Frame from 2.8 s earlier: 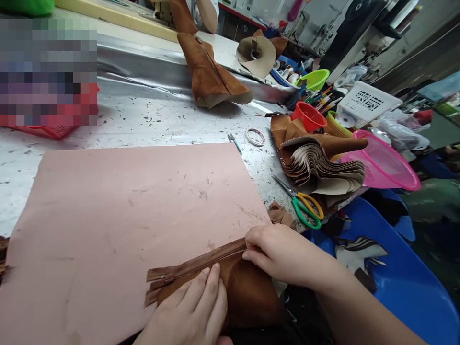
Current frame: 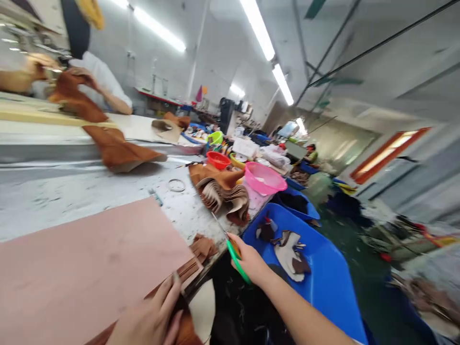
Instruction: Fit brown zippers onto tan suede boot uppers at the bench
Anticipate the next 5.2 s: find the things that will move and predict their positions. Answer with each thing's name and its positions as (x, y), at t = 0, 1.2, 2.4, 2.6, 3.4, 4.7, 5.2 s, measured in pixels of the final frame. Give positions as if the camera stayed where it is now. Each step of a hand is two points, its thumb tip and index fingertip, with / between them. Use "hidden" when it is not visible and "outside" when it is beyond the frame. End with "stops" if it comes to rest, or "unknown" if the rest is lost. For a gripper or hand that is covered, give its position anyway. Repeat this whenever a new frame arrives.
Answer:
tan suede boot upper: hidden (183, 342) (175, 340) (177, 341) outside outside (55, 295)
green and yellow handled scissors: (231, 247) (210, 306) (224, 238) stops
right hand: (230, 261)/(224, 240) (205, 310)/(196, 316) (205, 252)/(198, 253) (181, 279)/(173, 286) (173, 284)/(170, 290) outside (87, 176)/(120, 187)

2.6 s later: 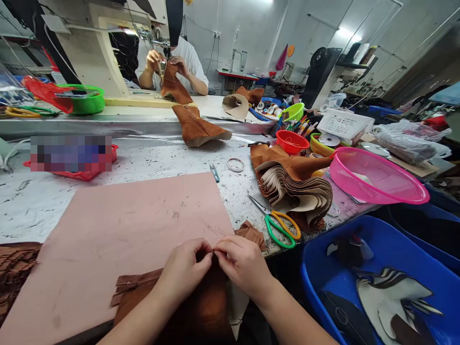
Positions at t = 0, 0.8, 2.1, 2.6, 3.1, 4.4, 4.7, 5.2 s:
tan suede boot upper: (205, 305) (200, 311) (169, 343) (82, 240) (126, 245) (154, 232) (153, 241) (150, 254)
brown zipper: (147, 281) (139, 284) hidden hidden hidden hidden hidden (110, 316)
left hand: (209, 253)/(212, 259) (206, 257)/(208, 263) (160, 324)/(182, 306) outside (71, 317)/(78, 330) (112, 306)/(134, 293) outside/(122, 334) outside/(120, 331)
right hand: (218, 253)/(211, 255) (211, 253)/(208, 257) outside/(187, 337) (89, 118)/(148, 144) (168, 264)/(165, 259) (119, 278)/(138, 277) (112, 293)/(123, 294) (117, 298)/(124, 296)

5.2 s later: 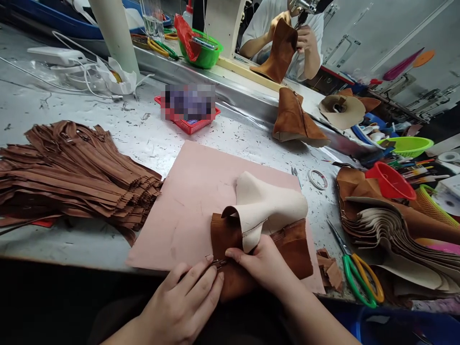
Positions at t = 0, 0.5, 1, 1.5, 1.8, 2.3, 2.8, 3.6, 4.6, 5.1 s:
tan suede boot upper: (259, 228) (257, 229) (256, 225) (257, 223) (258, 214) (255, 248) (248, 245) (253, 246) (258, 241) (253, 242)
brown zipper: (218, 263) (220, 261) (234, 259) (239, 259) (243, 260) (249, 261) (240, 255) (225, 254) (237, 245) (238, 247)
left hand: (209, 299)/(224, 280) (211, 293)/(225, 277) (223, 291)/(226, 273) (235, 299)/(237, 253) (251, 292)/(249, 255) (218, 283)/(231, 258) (228, 294)/(242, 269) (255, 288)/(260, 270) (258, 292)/(260, 279) (274, 308)/(279, 276)
right hand: (227, 251)/(226, 250) (228, 251)/(229, 250) (249, 244)/(254, 251) (248, 240)/(247, 238) (252, 228)/(264, 214) (278, 247)/(271, 245) (270, 252)/(266, 248) (305, 264)/(299, 241) unknown

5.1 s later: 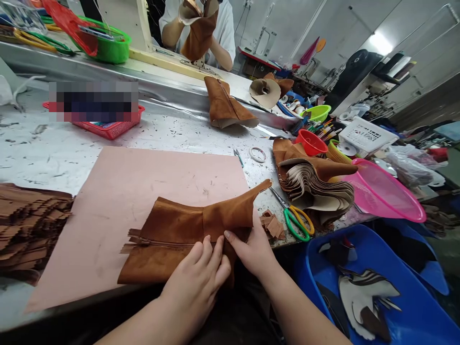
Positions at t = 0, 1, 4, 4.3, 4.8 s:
tan suede boot upper: (195, 235) (183, 233) (241, 99) stops
left hand: (222, 286)/(225, 256) (228, 283)/(231, 252) (3, 309)/(31, 296) outside outside
right hand: (227, 231)/(228, 216) (237, 232)/(234, 215) (171, 143)/(167, 145) outside outside

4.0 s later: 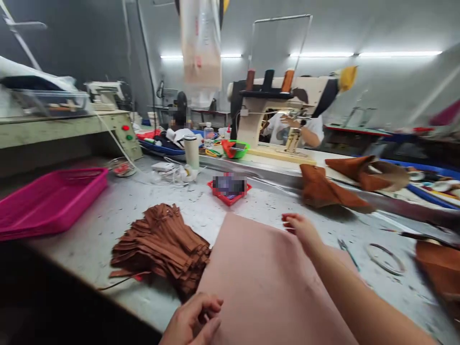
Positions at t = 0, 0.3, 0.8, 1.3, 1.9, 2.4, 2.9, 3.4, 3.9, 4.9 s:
tan suede boot upper: (440, 268) (440, 268) (440, 268) (440, 268) (440, 268) (440, 268) (440, 268) (440, 268) (440, 268) outside
left hand: (210, 310)/(213, 308) (154, 273)/(158, 272) (140, 272)/(145, 263) (134, 275)/(147, 262) (132, 275)/(147, 264) (136, 263)/(147, 252) (233, 281)/(232, 279) outside (292, 332)/(281, 337) unknown
right hand: (285, 216)/(282, 216) (180, 249)/(171, 247) (153, 251)/(153, 252) (150, 242)/(150, 242) (144, 236)/(146, 241) (172, 267)/(176, 270) outside outside outside outside

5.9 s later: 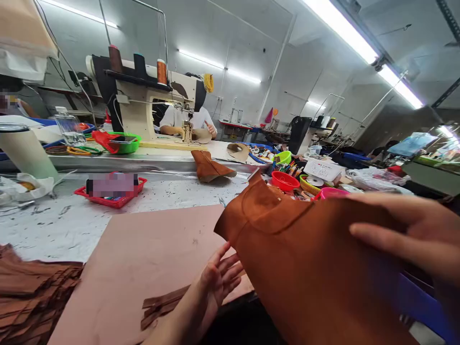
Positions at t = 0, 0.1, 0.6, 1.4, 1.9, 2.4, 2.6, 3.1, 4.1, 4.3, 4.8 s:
brown zipper: (176, 298) (176, 298) (176, 298) (176, 298) (176, 298) (188, 294) (189, 291) (189, 289) (188, 287) (189, 288) (196, 287)
tan suede boot upper: (309, 264) (294, 305) outside outside outside (165, 337) (163, 327) (162, 318) (171, 309) (175, 309) (198, 303)
left hand: (210, 259)/(232, 243) (223, 276)/(238, 253) outside outside outside outside/(159, 342) outside/(158, 341) outside/(159, 338) (158, 344)/(170, 316) (170, 339)/(174, 314) outside/(193, 317)
right hand: (353, 227)/(332, 209) (370, 316)/(344, 293) outside outside outside (181, 316)/(188, 321) (181, 315)/(189, 323) (182, 314)/(188, 325) (193, 304)/(202, 311) (193, 302)/(202, 309) (209, 292)/(219, 294)

